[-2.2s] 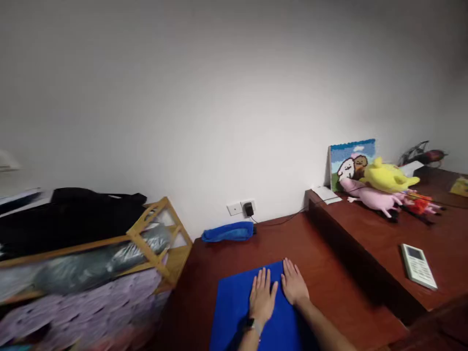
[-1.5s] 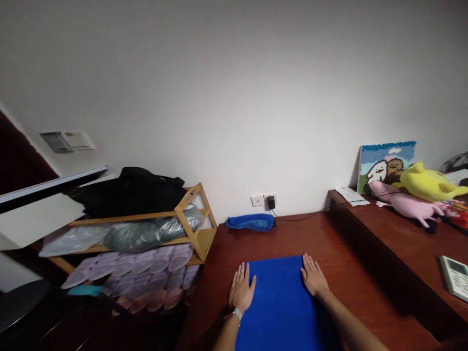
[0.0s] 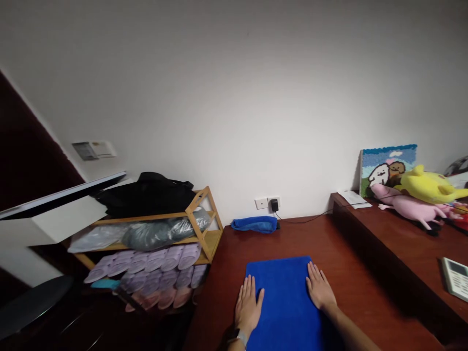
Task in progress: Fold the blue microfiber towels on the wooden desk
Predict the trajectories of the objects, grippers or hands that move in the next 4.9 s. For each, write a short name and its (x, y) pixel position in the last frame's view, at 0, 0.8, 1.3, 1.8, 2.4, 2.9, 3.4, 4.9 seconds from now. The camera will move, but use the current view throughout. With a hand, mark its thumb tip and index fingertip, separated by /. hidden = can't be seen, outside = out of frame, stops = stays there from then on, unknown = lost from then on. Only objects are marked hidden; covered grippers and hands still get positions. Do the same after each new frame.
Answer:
left hand: (262, 289)/(252, 276) (261, 286)/(254, 271) (304, 301)/(298, 283) (260, 308)/(251, 291) (277, 308)/(271, 288) (289, 327)/(282, 302) (258, 333)/(249, 309) (261, 334)/(252, 309)
right hand: (307, 276)/(308, 264) (310, 289)/(310, 274) (310, 290)/(310, 274) (311, 295)/(311, 279) (317, 311)/(316, 292) (318, 313)/(317, 294) (318, 321)/(318, 300) (321, 330)/(319, 307)

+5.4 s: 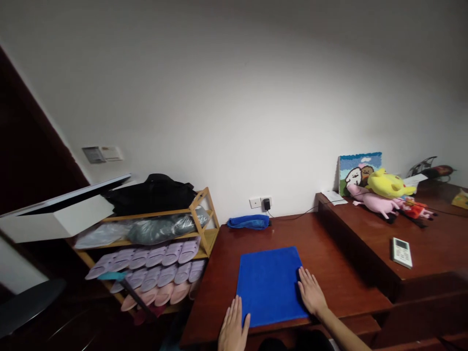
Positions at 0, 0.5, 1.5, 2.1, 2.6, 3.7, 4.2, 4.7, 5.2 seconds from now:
right hand: (299, 284)/(299, 271) (296, 277)/(297, 266) (296, 278)/(297, 267) (295, 270)/(296, 259) (295, 272)/(295, 261) (290, 257)/(293, 249) stops

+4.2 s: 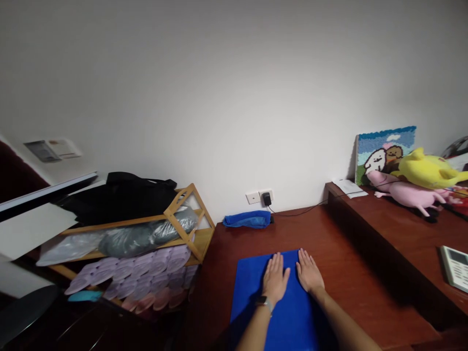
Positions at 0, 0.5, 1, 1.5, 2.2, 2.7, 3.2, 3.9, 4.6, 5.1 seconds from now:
left hand: (286, 270)/(280, 256) (258, 268)/(252, 257) (235, 281)/(232, 270) (219, 313)/(218, 297) (221, 311)/(219, 295) (303, 324)/(297, 296) (258, 339)/(251, 312) (245, 344)/(239, 317) (311, 344)/(305, 315) outside/(234, 338)
right hand: (298, 264)/(299, 252) (298, 264)/(300, 252) (298, 264)/(300, 252) (299, 267)/(302, 255) (313, 321)/(313, 298) (314, 321)/(312, 298) (314, 321)/(313, 298) (317, 333)/(315, 307) (315, 327)/(312, 304) (316, 332)/(315, 307)

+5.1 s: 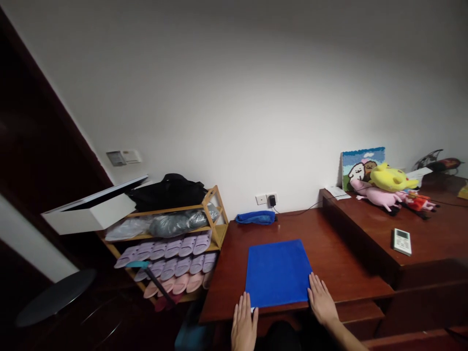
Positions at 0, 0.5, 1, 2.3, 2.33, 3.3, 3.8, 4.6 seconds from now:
left hand: (254, 311)/(249, 293) (249, 311)/(247, 294) (300, 275)/(297, 261) (260, 285)/(252, 272) (260, 285)/(252, 273) (265, 264)/(259, 254) (265, 266)/(258, 255) (293, 253)/(290, 245)
right hand: (308, 290)/(308, 277) (304, 274)/(304, 264) (304, 274)/(304, 264) (300, 264)/(301, 255) (300, 264)/(301, 255) (298, 264)/(299, 256) (295, 253)/(296, 245) (296, 252)/(296, 244)

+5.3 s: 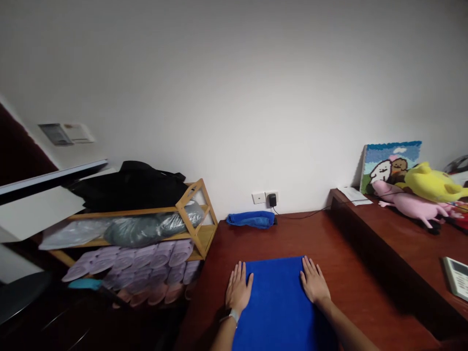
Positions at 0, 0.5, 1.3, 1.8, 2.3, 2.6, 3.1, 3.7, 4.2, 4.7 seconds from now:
left hand: (251, 274)/(243, 262) (259, 271)/(251, 257) (247, 285)/(243, 271) (231, 295)/(232, 282) (248, 292)/(247, 275) (316, 322)/(310, 297) (257, 338)/(247, 311) (277, 340)/(267, 309) outside/(278, 323) outside/(246, 329)
right hand: (302, 272)/(303, 259) (302, 271)/(303, 258) (302, 272)/(304, 259) (305, 279)/(306, 264) (311, 309)/(312, 289) (312, 311)/(310, 291) (313, 311)/(313, 290) (323, 344)/(320, 316) (322, 345)/(319, 317) (320, 340)/(319, 313)

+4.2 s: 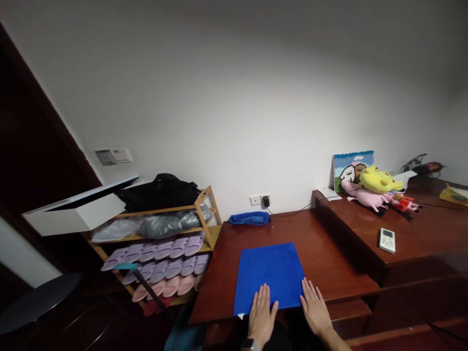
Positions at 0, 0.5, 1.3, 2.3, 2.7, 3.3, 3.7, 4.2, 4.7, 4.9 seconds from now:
left hand: (275, 303)/(269, 285) (252, 309)/(246, 291) (289, 294)/(285, 278) (265, 295)/(261, 277) (285, 280)/(281, 267) (256, 282)/(249, 270) (258, 280)/(251, 266) (284, 269)/(280, 257) (256, 269)/(249, 258) (256, 269)/(249, 258)
right hand: (300, 296)/(300, 281) (299, 293)/(300, 278) (299, 294)/(299, 280) (295, 276)/(297, 265) (295, 277)/(297, 265) (293, 269)/(296, 259) (291, 266)/(294, 256) (292, 267)/(294, 257) (290, 261)/(292, 252) (288, 252)/(290, 245)

